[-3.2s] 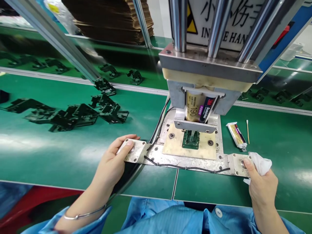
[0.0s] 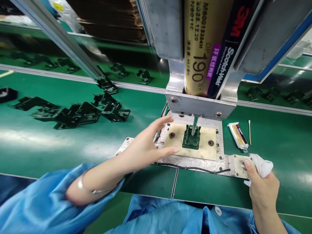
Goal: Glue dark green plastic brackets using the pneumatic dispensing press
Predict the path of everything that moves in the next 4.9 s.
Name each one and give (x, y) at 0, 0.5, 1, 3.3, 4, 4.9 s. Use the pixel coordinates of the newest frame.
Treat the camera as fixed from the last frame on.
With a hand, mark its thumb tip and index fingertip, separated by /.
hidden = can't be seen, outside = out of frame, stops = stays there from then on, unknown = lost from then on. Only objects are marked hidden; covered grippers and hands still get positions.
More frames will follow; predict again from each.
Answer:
white wiping cloth: (262, 166) (261, 166) (262, 201) (264, 175) (266, 177) (262, 162)
dark green plastic bracket: (192, 137) (190, 146) (186, 191) hidden hidden hidden
dark green plastic bracket: (144, 76) (144, 76) (144, 76) (146, 115) (190, 149) (191, 138)
left hand: (177, 146)/(171, 117) (196, 145)/(191, 141) (184, 216)/(187, 172) (150, 114)/(151, 101) (193, 147)/(191, 136) (142, 137)/(142, 131)
right hand: (243, 159)/(250, 159) (244, 159)/(249, 158) (241, 191)/(251, 195) (251, 167)/(252, 168) (252, 169)/(252, 169) (243, 157)/(249, 157)

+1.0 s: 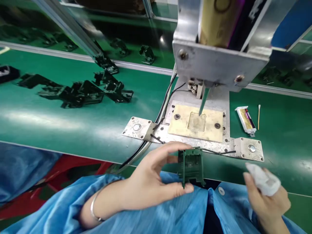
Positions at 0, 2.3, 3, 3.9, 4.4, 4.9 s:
white wiping cloth: (264, 179) (267, 158) (268, 160) (267, 146) stops
dark green plastic bracket: (148, 54) (148, 93) (195, 129) (196, 119) stops
left hand: (190, 187)/(193, 148) (153, 90)/(153, 78) (199, 126)/(196, 117) (145, 116)/(145, 112) (143, 116)/(142, 112) (142, 117)/(141, 112)
right hand: (243, 171)/(252, 174) (254, 150)/(255, 152) (255, 152)/(255, 153) (248, 140)/(253, 142) stops

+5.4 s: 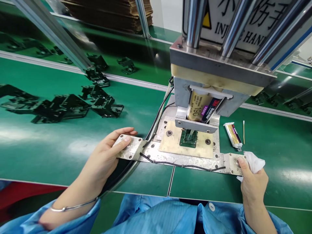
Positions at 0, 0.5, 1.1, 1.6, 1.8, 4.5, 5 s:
white wiping cloth: (254, 162) (257, 162) (257, 161) (256, 162) (257, 162) (261, 203) outside
dark green plastic bracket: (189, 137) (189, 137) (189, 137) (189, 137) (189, 137) (190, 218) (198, 212)
left hand: (136, 135)/(133, 130) (137, 137)/(135, 131) (137, 138)/(133, 132) (137, 138)/(134, 131) (138, 138)/(134, 131) outside/(195, 189) outside/(191, 201)
right hand: (238, 157)/(243, 157) (241, 156)/(247, 154) (241, 156)/(249, 158) (240, 156)/(249, 161) (241, 156)/(248, 157) (248, 216)/(238, 202) outside

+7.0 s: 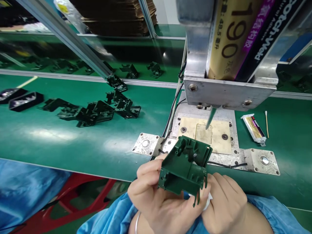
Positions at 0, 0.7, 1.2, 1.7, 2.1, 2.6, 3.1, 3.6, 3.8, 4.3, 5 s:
white wiping cloth: (207, 199) hidden hidden (290, 179) (292, 181) (295, 181) (275, 153) (279, 155) stops
dark green plastic bracket: (155, 69) (155, 69) (155, 81) (154, 112) (199, 150) (205, 129) stops

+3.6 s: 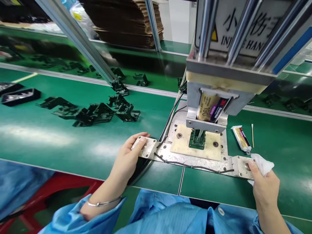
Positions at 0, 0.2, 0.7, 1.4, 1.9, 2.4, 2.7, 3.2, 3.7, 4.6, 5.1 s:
white wiping cloth: (262, 165) (263, 165) (261, 165) (261, 164) (262, 165) (263, 165) (264, 165) (264, 164) (263, 166) (262, 164) outside
dark green plastic bracket: (197, 139) (197, 139) (197, 139) (197, 139) (197, 139) (197, 139) (197, 139) (197, 139) (197, 139) (195, 160) (207, 202)
left hand: (147, 136)/(147, 134) (148, 136)/(148, 135) (148, 136)/(148, 135) (148, 136)/(147, 135) (149, 136)/(147, 134) (150, 137)/(147, 135) (150, 137)/(148, 135) (149, 137)/(148, 135) (148, 138)/(146, 133) (204, 149)/(190, 157) (201, 229)/(206, 186)
right hand: (247, 160)/(252, 161) (246, 160)/(251, 161) (246, 160)/(251, 159) (246, 160)/(251, 158) (247, 159)/(251, 158) (247, 160)/(252, 158) (248, 159)/(253, 158) (248, 160)/(253, 157) (247, 160)/(253, 159) (247, 159)/(251, 158) (230, 221)/outside

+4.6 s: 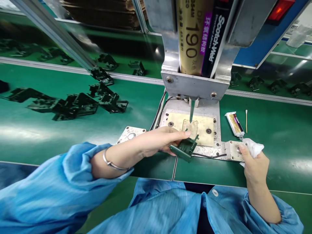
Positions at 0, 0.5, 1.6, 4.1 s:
white wiping cloth: (253, 148) (227, 212) (207, 196) (261, 162)
dark green plastic bracket: (185, 147) (193, 186) (189, 169) (155, 57)
dark green plastic bracket: (137, 68) (137, 68) (137, 68) (115, 134)
left hand: (193, 136)/(180, 145) (190, 210)/(193, 171) (191, 194)/(190, 168) (134, 142)/(118, 133)
right hand: (239, 144)/(243, 143) (219, 200)/(225, 217) (205, 192)/(210, 207) (249, 154)/(252, 159)

